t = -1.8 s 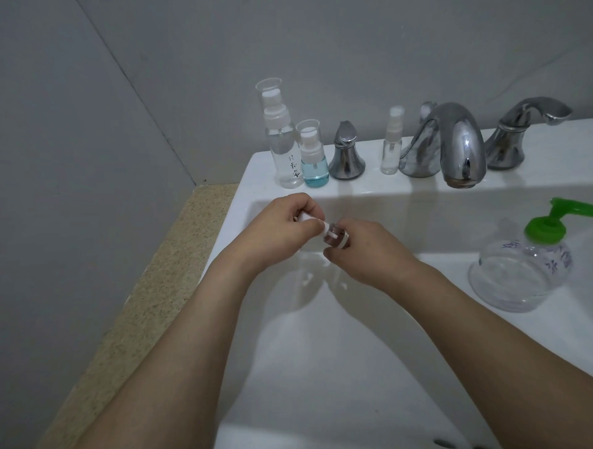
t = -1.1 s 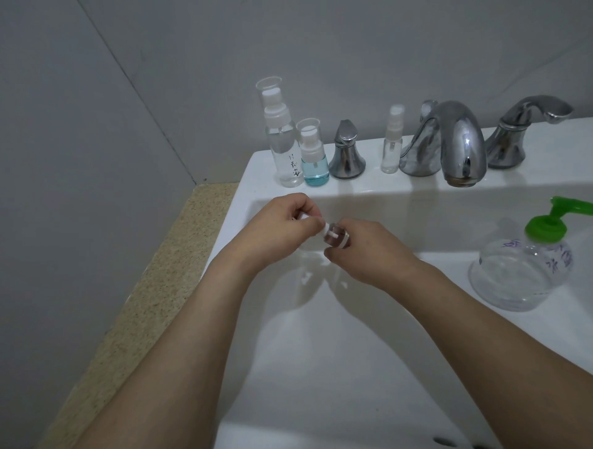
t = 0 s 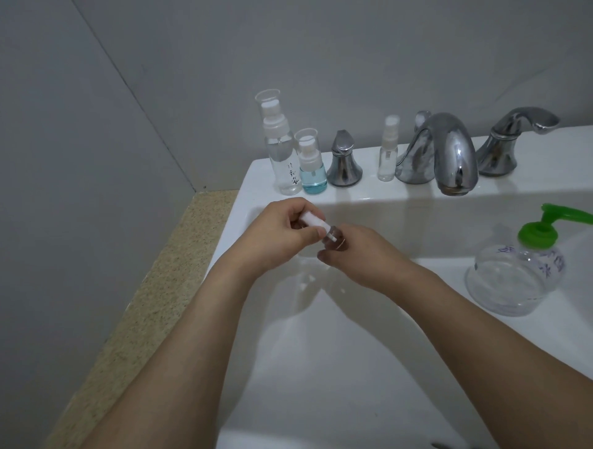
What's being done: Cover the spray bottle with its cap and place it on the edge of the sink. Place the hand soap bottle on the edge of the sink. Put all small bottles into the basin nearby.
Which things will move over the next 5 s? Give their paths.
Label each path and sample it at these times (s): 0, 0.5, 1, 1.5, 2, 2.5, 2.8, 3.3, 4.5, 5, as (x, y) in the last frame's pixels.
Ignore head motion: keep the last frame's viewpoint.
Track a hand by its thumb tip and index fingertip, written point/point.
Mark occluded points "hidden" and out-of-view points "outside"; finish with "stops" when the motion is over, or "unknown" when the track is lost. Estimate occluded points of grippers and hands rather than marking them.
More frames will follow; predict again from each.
small clear spray bottle: (329, 232) (272, 184) (258, 182) (253, 166) stops
hand soap bottle with green pump: (514, 271) (514, 271) (514, 271) (514, 271) (514, 271) (514, 271) (524, 276) outside outside outside
left hand: (319, 229)/(322, 223) (261, 158)/(257, 173) (265, 173)/(255, 175) (266, 183)/(255, 167) (294, 237)/(282, 215) (518, 294)/(477, 247) (553, 309)/(479, 251) outside outside/(556, 146) (281, 130)/(287, 109)
right hand: (320, 251)/(329, 248) (315, 219)/(327, 190) (307, 226)/(315, 188) (310, 230)/(318, 196) (361, 261)/(364, 235) (579, 306)/(579, 279) (578, 286)/(544, 265) outside outside (409, 98)/(388, 71)

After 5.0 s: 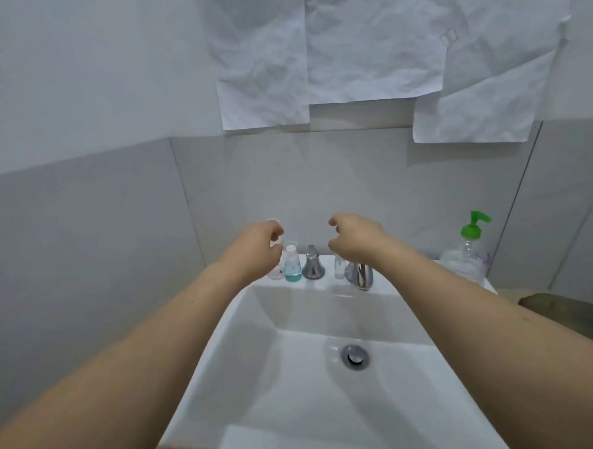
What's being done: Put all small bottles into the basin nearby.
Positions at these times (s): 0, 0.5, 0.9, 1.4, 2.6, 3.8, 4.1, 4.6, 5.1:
small bottle of blue liquid: (292, 264) (292, 264) (294, 269) (293, 251) (571, 279) (562, 339) stops
small clear spray bottle: (340, 265) (340, 265) (337, 262) (338, 240) outside outside (589, 344) stops
left hand: (275, 245)/(280, 234) (288, 253)/(295, 244) (287, 253)/(296, 244) (288, 227)/(298, 216) (563, 250)/(575, 243) (559, 319)/(557, 302) (565, 321)/(558, 299) (574, 311)/(557, 284) (570, 274)/(560, 245)
right hand: (339, 239)/(332, 223) (348, 246)/(339, 242) (347, 244)/(340, 248) (351, 220)/(341, 218) outside outside outside outside outside

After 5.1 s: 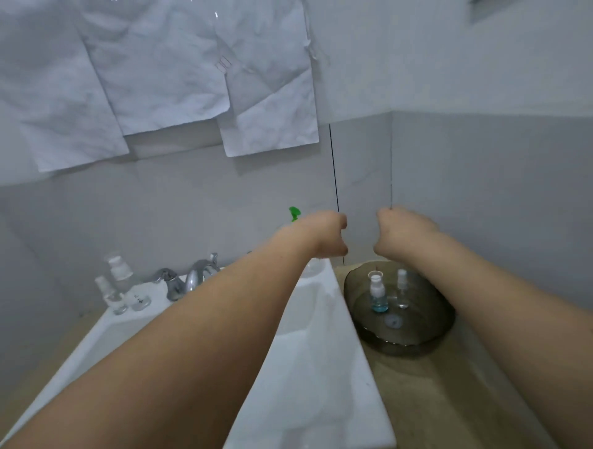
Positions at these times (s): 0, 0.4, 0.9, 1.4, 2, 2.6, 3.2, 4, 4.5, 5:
small clear spray bottle: (111, 295) (111, 295) (111, 295) (111, 295) (106, 297) (85, 286) (78, 236) (282, 217) (361, 263) (374, 302)
tall clear bottle with black writing: (128, 283) (128, 283) (128, 283) (128, 283) (123, 282) (109, 271) (124, 229) (331, 213) (404, 270) (416, 306)
left hand: (343, 246)/(342, 222) (254, 227)/(258, 203) (108, 246)/(115, 224) (86, 287)/(85, 271) (104, 286)/(103, 281) (84, 272)/(78, 271) (81, 219)/(67, 217) (283, 197)/(274, 195) (363, 246)/(355, 244) (375, 284)/(367, 282)
right hand: (386, 238)/(383, 223) (298, 220)/(298, 203) (160, 240)/(165, 214) (124, 260)/(120, 237) (112, 266)/(110, 252) (96, 256)/(99, 240) (106, 205)/(113, 182) (316, 186)/(322, 162) (394, 253)/(401, 234) (410, 292)/(415, 274)

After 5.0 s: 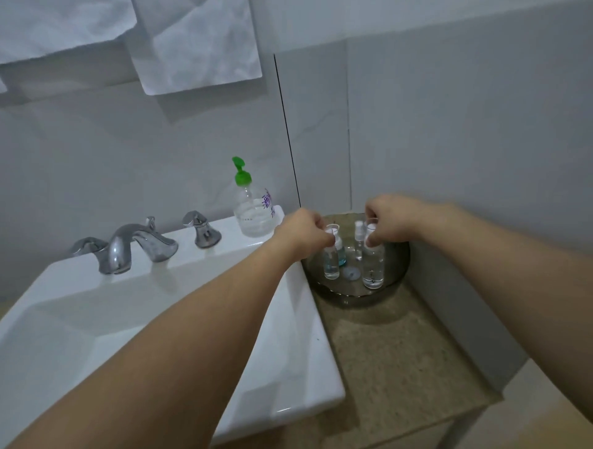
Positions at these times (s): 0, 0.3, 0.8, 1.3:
small clear spray bottle: (331, 257) (330, 271) stops
left hand: (331, 239)/(323, 237) (330, 251)/(324, 251) stops
right hand: (366, 244)/(371, 225) (367, 251)/(368, 233) (358, 255)/(363, 237) (354, 254)/(359, 231)

